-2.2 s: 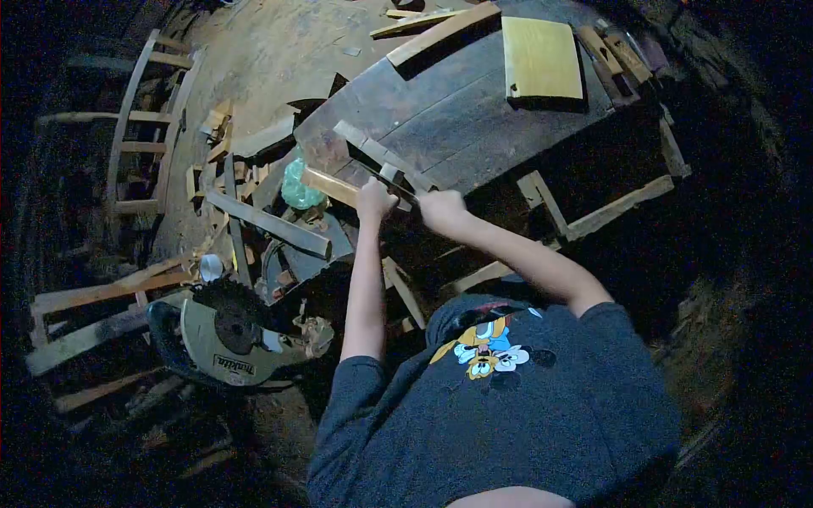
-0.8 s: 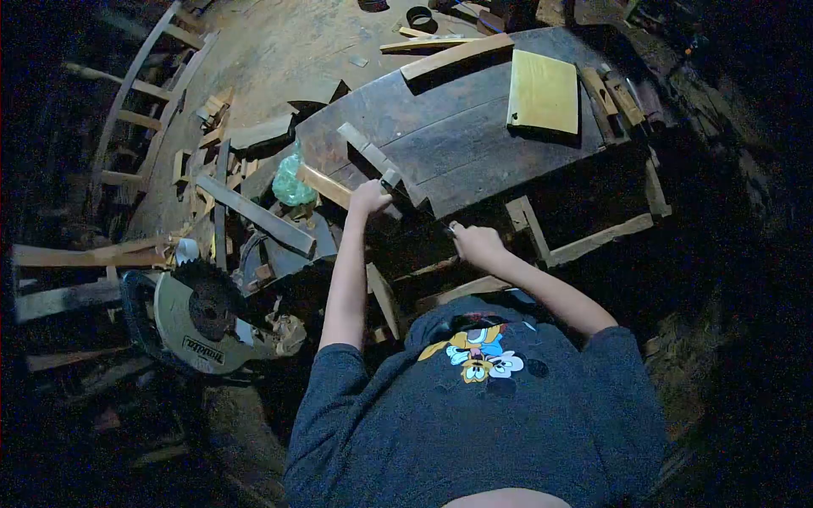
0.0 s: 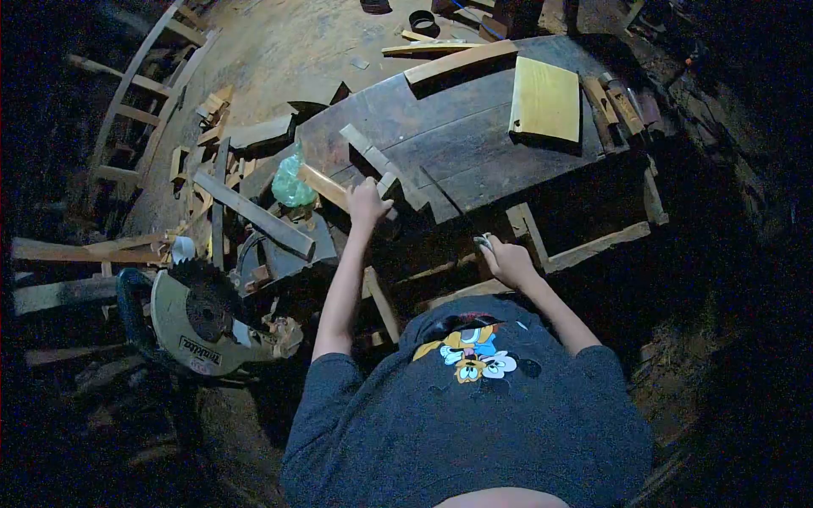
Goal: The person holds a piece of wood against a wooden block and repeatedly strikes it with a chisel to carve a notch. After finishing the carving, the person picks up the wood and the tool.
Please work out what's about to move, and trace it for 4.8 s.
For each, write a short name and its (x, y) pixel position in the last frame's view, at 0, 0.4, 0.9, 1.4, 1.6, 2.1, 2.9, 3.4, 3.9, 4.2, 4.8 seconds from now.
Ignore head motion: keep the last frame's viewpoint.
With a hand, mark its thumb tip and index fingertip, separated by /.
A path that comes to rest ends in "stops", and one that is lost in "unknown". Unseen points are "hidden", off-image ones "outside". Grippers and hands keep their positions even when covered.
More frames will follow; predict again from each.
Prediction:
long dark metal file: (455, 208) (402, 204) (380, 182) (386, 186) (384, 186) (376, 178) (396, 191) (391, 188) (450, 227) (408, 209) (396, 196)
small pale wood piece: (385, 184) (382, 181) (376, 177) (376, 175) (376, 179) (374, 176) (372, 174) (373, 173) (378, 176) (390, 185) (383, 180)
left hand: (388, 201)/(374, 187) (380, 196)/(372, 193) (378, 198)/(362, 193) (379, 197)/(365, 192) (378, 196)/(363, 191) (378, 194)/(361, 189) (372, 192)/(361, 189) (376, 192)/(360, 189) (386, 196)/(374, 187) stops
right hand: (486, 251)/(489, 240) (447, 236)/(442, 225) (411, 212)/(411, 205) (418, 212)/(415, 203) (420, 216)/(417, 204) (400, 198)/(397, 188) (430, 217)/(426, 205) (428, 211)/(423, 202) (479, 259)/(483, 251) (446, 244)/(446, 232) (430, 230)/(429, 216)

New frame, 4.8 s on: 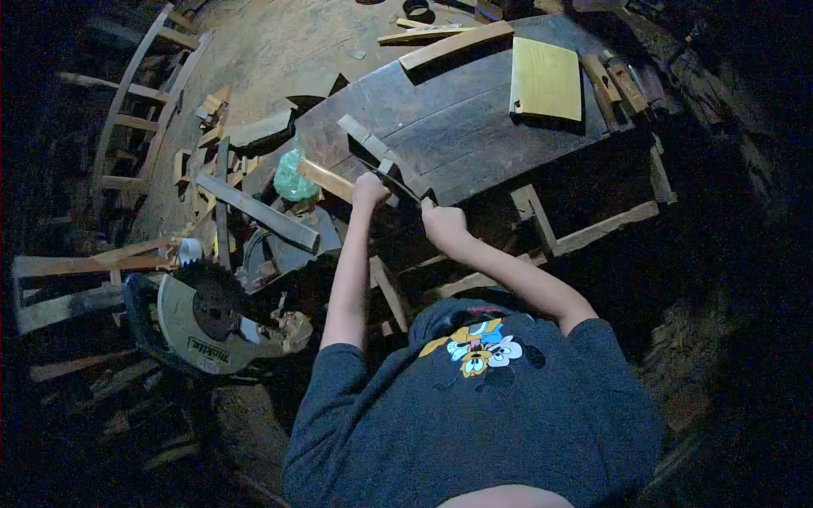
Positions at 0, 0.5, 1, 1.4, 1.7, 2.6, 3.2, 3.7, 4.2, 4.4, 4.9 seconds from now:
long dark metal file: (396, 184) (377, 166) (411, 197) (405, 193) (398, 185) (398, 186) (385, 179) (416, 195) (427, 209) (408, 198) (417, 202)
right hand: (433, 217)/(431, 202) (410, 201)/(410, 196) (455, 238)/(453, 227) (445, 229)/(442, 218) (434, 218)/(434, 213) (440, 220)/(438, 214) (421, 205)/(418, 197) (452, 220)/(451, 212) (465, 240)/(464, 228) (444, 225)/(445, 217) (453, 232)/(451, 223)

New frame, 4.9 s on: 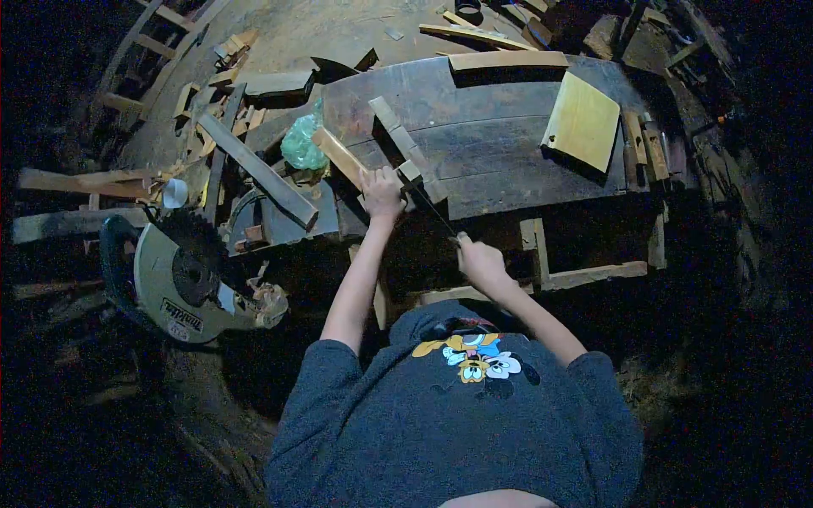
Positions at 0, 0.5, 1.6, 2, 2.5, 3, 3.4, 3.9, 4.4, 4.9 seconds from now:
long dark metal file: (436, 210) (441, 220) (404, 172) (420, 189) (423, 194) (423, 196) (406, 178) (403, 168) (418, 189) (472, 225)
right hand: (464, 250)/(464, 240) (464, 255)/(466, 240) (429, 207)/(433, 200) (442, 224)/(446, 215) (449, 222)/(451, 214) (447, 231)/(449, 219) (434, 214)/(439, 216) (431, 200)/(439, 202) (447, 220)/(455, 219) (503, 271)/(505, 262)

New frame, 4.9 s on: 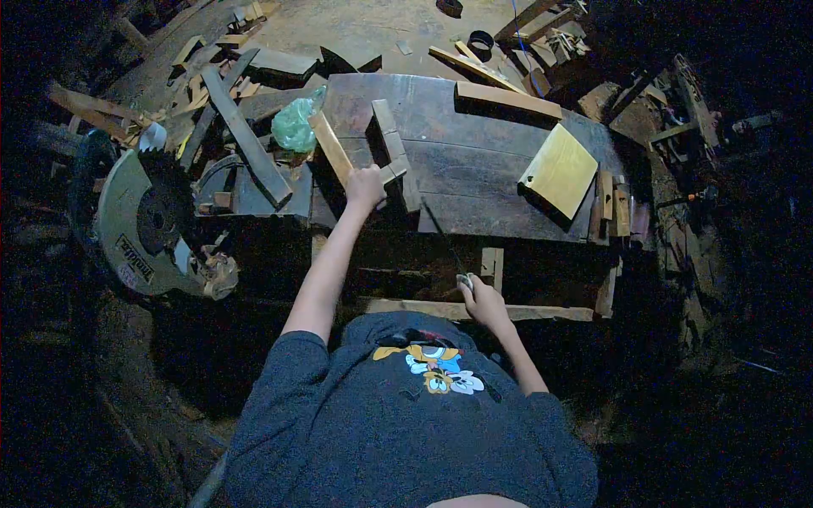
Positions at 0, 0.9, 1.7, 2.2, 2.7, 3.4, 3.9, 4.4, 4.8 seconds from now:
long dark metal file: (443, 239) (420, 210) (395, 178) (450, 230) (415, 209) (416, 211) (403, 193) (391, 177) (395, 177)
small pale wood piece: (393, 170) (392, 180) (393, 166) (392, 175) (399, 182) stops
left hand: (377, 183)/(374, 178) (380, 184)/(378, 180) (377, 182)/(373, 176) (384, 192)/(376, 177) (389, 202)/(381, 180) stops
right hand: (465, 287)/(468, 280) (440, 246)/(442, 234) (412, 209)/(415, 203) (465, 287)/(469, 276) (436, 258)/(441, 248) (439, 251)/(444, 249) (425, 225)/(431, 224) (413, 209)/(418, 210) (414, 212)/(418, 208)

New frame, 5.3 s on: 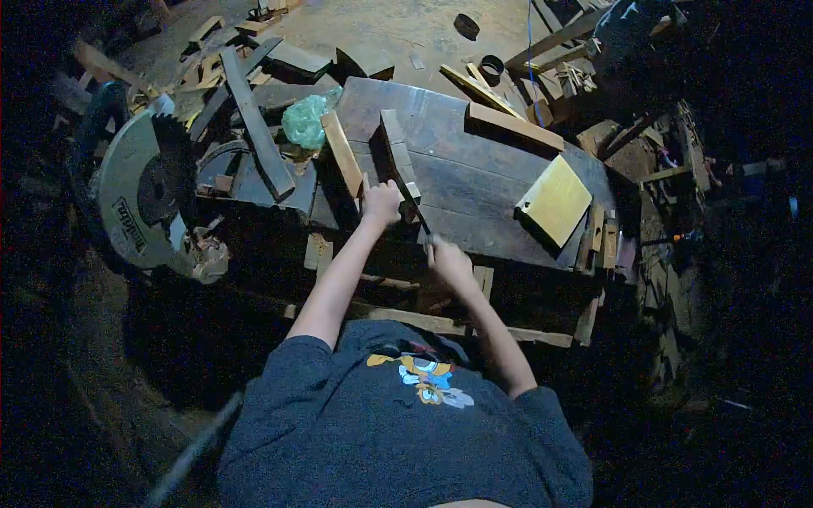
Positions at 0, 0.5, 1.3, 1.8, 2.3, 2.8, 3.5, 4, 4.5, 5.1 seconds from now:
long dark metal file: (414, 207) (429, 232) (440, 266) (424, 230) (423, 250) (413, 208) (405, 180) (417, 203) (428, 231) (426, 236)
right hand: (431, 247)/(435, 244) (448, 274)/(451, 272) (452, 315)/(456, 310) (433, 277)/(432, 276) (438, 287)/(444, 278) (428, 242)/(432, 239) (415, 225)/(412, 226) (429, 247)/(427, 248) (445, 277)/(445, 270) (442, 274)/(446, 270)

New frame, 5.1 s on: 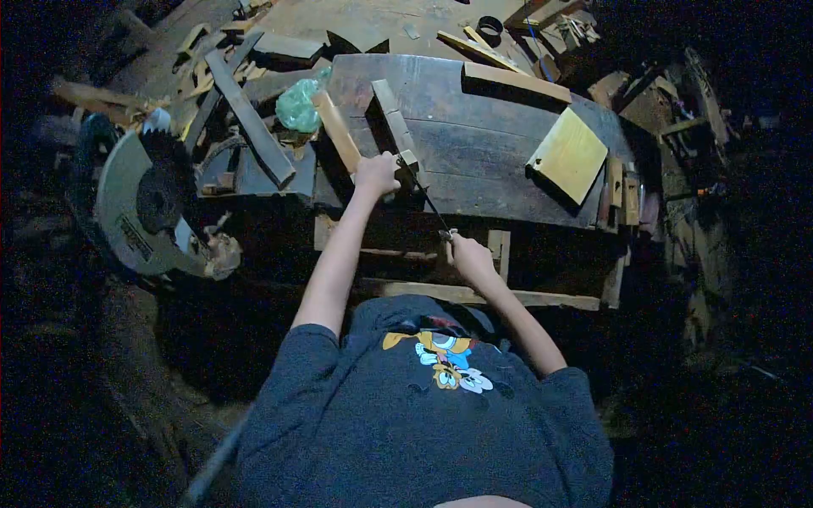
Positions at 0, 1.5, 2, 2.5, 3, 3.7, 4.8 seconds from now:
long dark metal file: (429, 203) (427, 208) (404, 177) (430, 179) (413, 172) (386, 141) (391, 146)
right hand: (450, 242)/(454, 238) (449, 256)/(456, 253) (421, 214)/(426, 204) (455, 229)/(460, 217) (431, 209)/(434, 195) (414, 177)/(417, 168) (411, 180)/(416, 173)

